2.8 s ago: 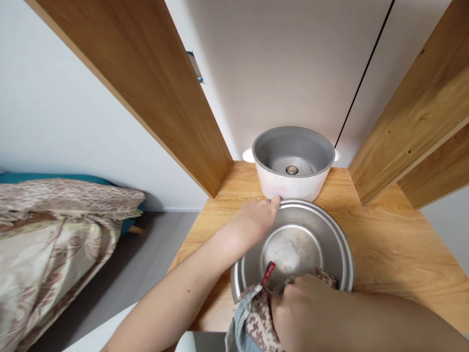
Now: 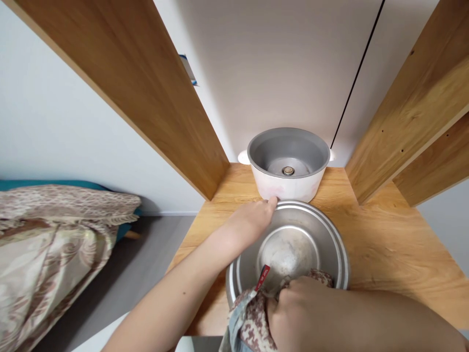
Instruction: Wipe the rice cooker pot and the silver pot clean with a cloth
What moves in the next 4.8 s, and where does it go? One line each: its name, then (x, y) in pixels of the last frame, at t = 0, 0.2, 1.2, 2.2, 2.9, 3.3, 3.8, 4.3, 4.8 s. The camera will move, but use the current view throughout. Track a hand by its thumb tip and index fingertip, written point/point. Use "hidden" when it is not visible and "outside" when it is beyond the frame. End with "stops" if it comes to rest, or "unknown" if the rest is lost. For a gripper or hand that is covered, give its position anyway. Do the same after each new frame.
right hand: outside/(274, 341) (265, 351)/(274, 343) outside/(274, 342) outside/(273, 339) outside/(272, 328) outside/(275, 334) outside/(273, 334) outside/(276, 337) outside/(274, 338)

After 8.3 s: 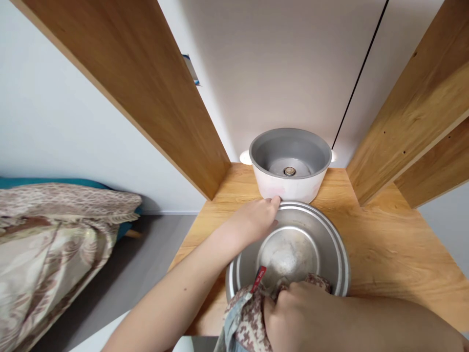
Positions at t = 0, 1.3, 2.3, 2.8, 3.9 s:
left hand: (270, 219)/(274, 212) (257, 220)/(268, 217) stops
right hand: outside/(264, 333) outside/(266, 332) outside/(268, 343) outside/(264, 329) outside/(263, 334)

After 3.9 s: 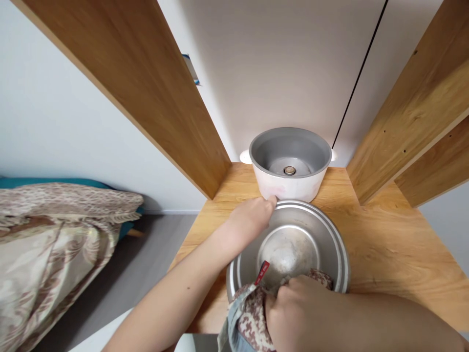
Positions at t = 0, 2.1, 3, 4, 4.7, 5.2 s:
right hand: outside/(263, 332) outside/(272, 345) outside/(269, 332) outside/(264, 339) outside/(266, 338) outside/(264, 335)

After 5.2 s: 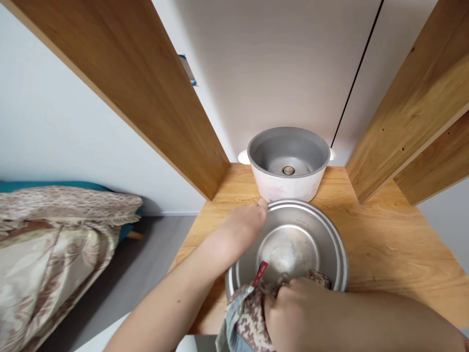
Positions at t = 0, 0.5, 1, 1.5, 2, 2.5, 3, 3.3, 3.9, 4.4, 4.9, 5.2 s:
right hand: outside/(265, 334) outside/(275, 344) outside/(272, 341) outside/(264, 332) outside/(265, 333) outside/(263, 333) outside/(263, 331) outside/(268, 331) outside/(276, 341) outside/(275, 347) outside/(270, 336) outside/(266, 327)

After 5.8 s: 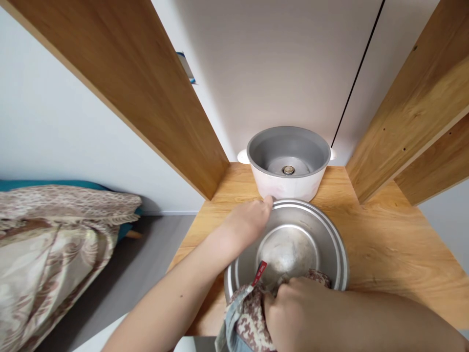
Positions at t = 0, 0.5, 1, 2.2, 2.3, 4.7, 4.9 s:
right hand: outside/(262, 329) outside/(261, 325) outside/(269, 328) (265, 348)/(274, 338) unknown

